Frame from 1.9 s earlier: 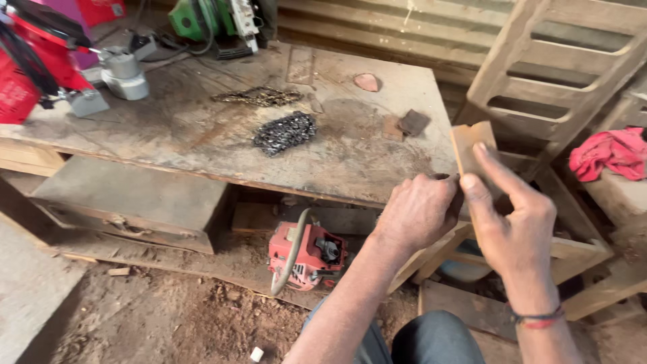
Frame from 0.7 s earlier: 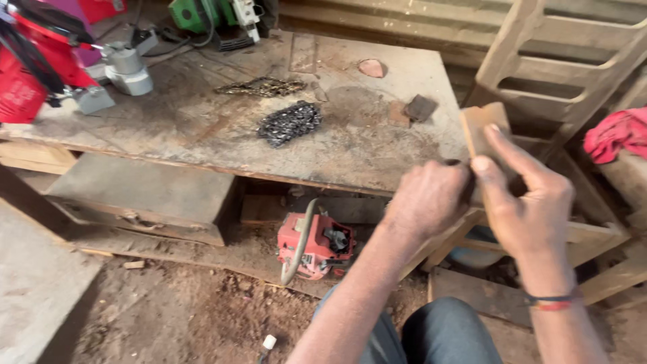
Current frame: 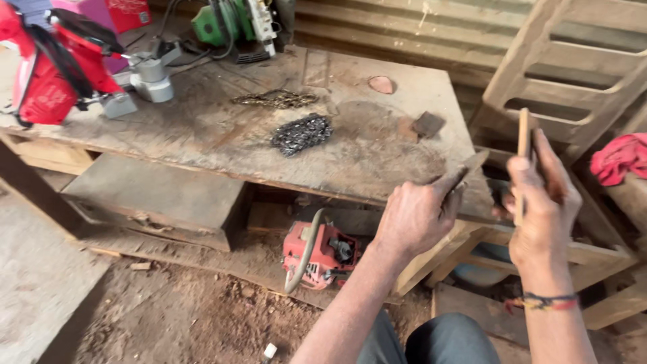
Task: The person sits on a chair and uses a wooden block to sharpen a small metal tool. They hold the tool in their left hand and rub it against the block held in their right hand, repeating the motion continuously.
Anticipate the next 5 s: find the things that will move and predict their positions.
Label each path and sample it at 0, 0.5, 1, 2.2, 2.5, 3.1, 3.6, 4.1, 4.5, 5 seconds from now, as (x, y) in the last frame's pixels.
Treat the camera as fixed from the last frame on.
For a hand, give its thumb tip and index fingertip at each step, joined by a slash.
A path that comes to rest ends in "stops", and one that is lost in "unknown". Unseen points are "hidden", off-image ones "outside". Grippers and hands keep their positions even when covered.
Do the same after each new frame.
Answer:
flat wooden sharpening block: (523, 162) (488, 157) (491, 205) (479, 165) (483, 164) (486, 195) (489, 202) (486, 182) (485, 190) (483, 161)
small thin metal tool: (466, 172) (456, 188) (454, 159) (451, 169) stops
left hand: (456, 193)/(463, 171) (450, 205)/(459, 168) (449, 176)/(447, 173) (450, 196)/(451, 185) (457, 198)/(455, 187) (460, 196)/(457, 186) (459, 193)/(457, 183) (453, 201)/(454, 186) (458, 199)/(455, 186) (459, 198)/(454, 185)
right hand: (513, 165)/(531, 134) (469, 164)/(496, 124) (483, 211)/(497, 180) (467, 176)/(482, 145) (468, 178)/(482, 147) (472, 195)/(486, 162) (473, 199)/(487, 168) (468, 190)/(484, 158) (470, 194)/(484, 163) (470, 179)/(485, 149)

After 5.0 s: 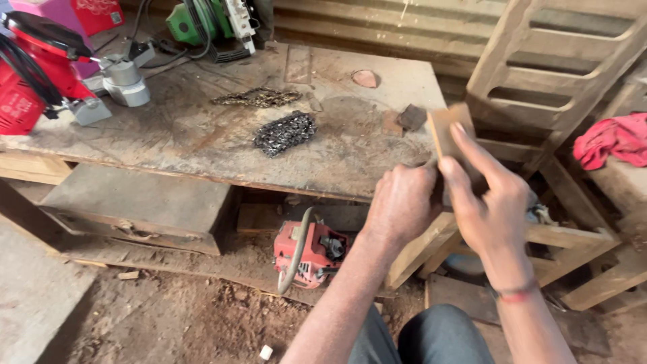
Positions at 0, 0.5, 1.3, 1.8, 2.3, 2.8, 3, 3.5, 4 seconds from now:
flat wooden sharpening block: (457, 152) (453, 145) (461, 152) (462, 139) (480, 223) (459, 270) (454, 275) (451, 290) (454, 312)
small thin metal tool: (430, 164) (428, 159) (436, 161) (443, 169) (446, 242) (435, 287) (431, 288) (428, 301) (424, 311)
left hand: (438, 189)/(433, 176) (436, 184)/(432, 181) (444, 189)/(438, 174) (444, 182)/(442, 180) (451, 254)/(453, 234) (445, 309)/(439, 272) (440, 309)/(433, 280) (431, 320)/(426, 284) (427, 326)/(427, 288)
right hand: (446, 171)/(459, 139) (445, 163)/(460, 131) (453, 171)/(467, 138) (473, 146)/(481, 117) (467, 231)/(488, 195) (447, 282)/(463, 245) (443, 287)/(462, 253) (446, 299)/(455, 260) (448, 316)/(451, 285)

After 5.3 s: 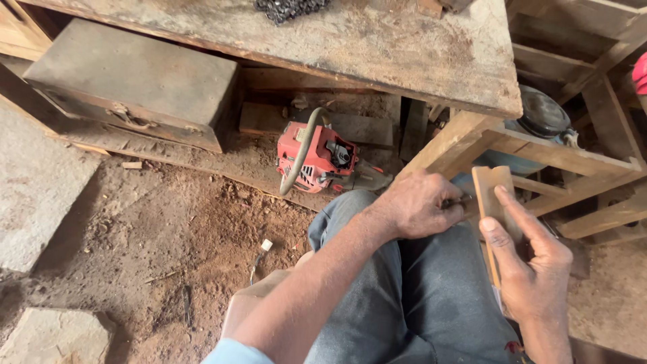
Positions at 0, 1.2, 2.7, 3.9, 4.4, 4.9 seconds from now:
flat wooden sharpening block: (498, 217) (489, 240) (473, 194) (477, 192) (477, 191) (481, 196)
small thin metal tool: (460, 200) (445, 202) (448, 197) (452, 196) stops
left hand: (458, 210)/(453, 210) (440, 212)/(447, 202) (450, 210)/(447, 208) (451, 206)/(450, 206) stops
right hand: (486, 224)/(501, 194) (480, 248)/(492, 222) (467, 206)/(481, 177) stops

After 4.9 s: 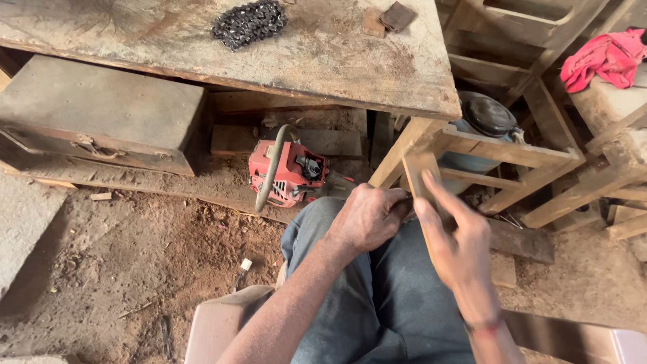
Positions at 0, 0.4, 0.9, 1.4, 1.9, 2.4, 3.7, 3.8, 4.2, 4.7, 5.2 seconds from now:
flat wooden sharpening block: (428, 195) (426, 193) (421, 188) (430, 187) (449, 178) (448, 178) (448, 177) (447, 177) (447, 178) (451, 179) (452, 180)
small thin metal tool: (406, 199) (404, 200) (403, 200) (411, 201) (420, 206) (421, 206) (423, 205) (422, 205) (422, 205) (420, 206) (411, 202)
left hand: (408, 207)/(408, 204) (407, 207)/(404, 204) (406, 205)/(403, 206) (410, 203)/(405, 205) (421, 193)/(409, 204) (424, 193)/(410, 204) (425, 191)/(399, 215) (424, 192)/(405, 209) (427, 192)/(398, 217) (426, 201)/(405, 212) (415, 210)/(406, 206)
right hand: (419, 206)/(430, 178) (418, 203)/(428, 175) (411, 188)/(420, 164) (426, 181)/(438, 154) (423, 180)/(457, 147) (423, 183)/(456, 148) (426, 184)/(456, 150) stops

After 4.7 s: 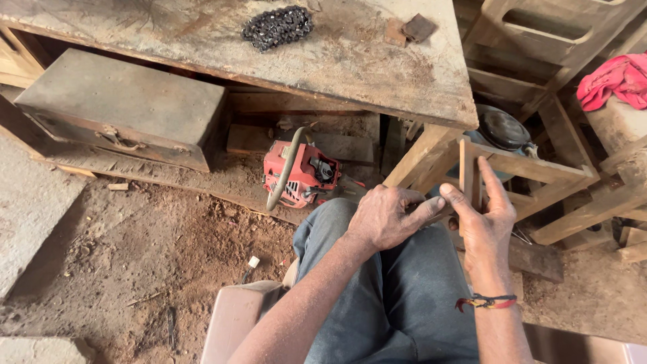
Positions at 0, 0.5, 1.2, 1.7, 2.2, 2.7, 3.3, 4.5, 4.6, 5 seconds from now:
flat wooden sharpening block: (468, 186) (469, 188) (468, 190) (470, 192) (496, 221) (478, 238) (485, 242) (460, 226) (465, 239) (466, 240)
left hand: (444, 206)/(420, 216) (431, 214)/(422, 211) (431, 216)/(422, 207) (434, 216)/(428, 213) (434, 223)/(431, 217) (436, 224)/(426, 224) (434, 219)/(421, 222) (431, 214)/(426, 212) stops
right hand: (446, 189)/(479, 157) (447, 192)/(479, 160) (448, 195)/(476, 162) (448, 199)/(477, 165) (497, 219)/(505, 192) (472, 239)/(480, 211) (477, 240)/(484, 214) (451, 224)/(461, 199) stops

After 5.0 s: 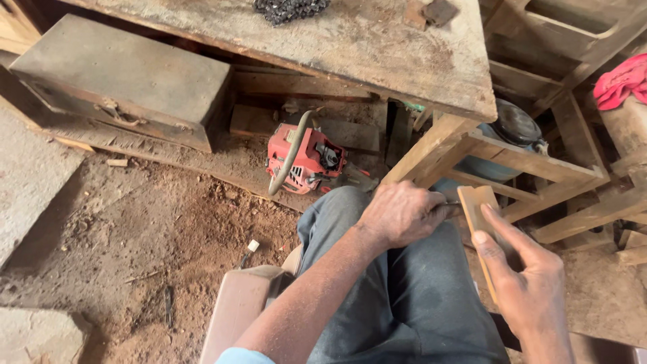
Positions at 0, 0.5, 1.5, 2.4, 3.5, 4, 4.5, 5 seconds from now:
flat wooden sharpening block: (486, 239) (487, 226) (486, 218) (476, 205) (489, 234) (486, 232) (476, 216) (466, 203)
right hand: (474, 224)/(485, 196) (475, 219)/(486, 192) (474, 217)/(485, 191) (471, 209)/(479, 182) (476, 224)/(486, 198) (483, 228)/(492, 200) (465, 215)/(474, 190) (461, 206)/(469, 181)

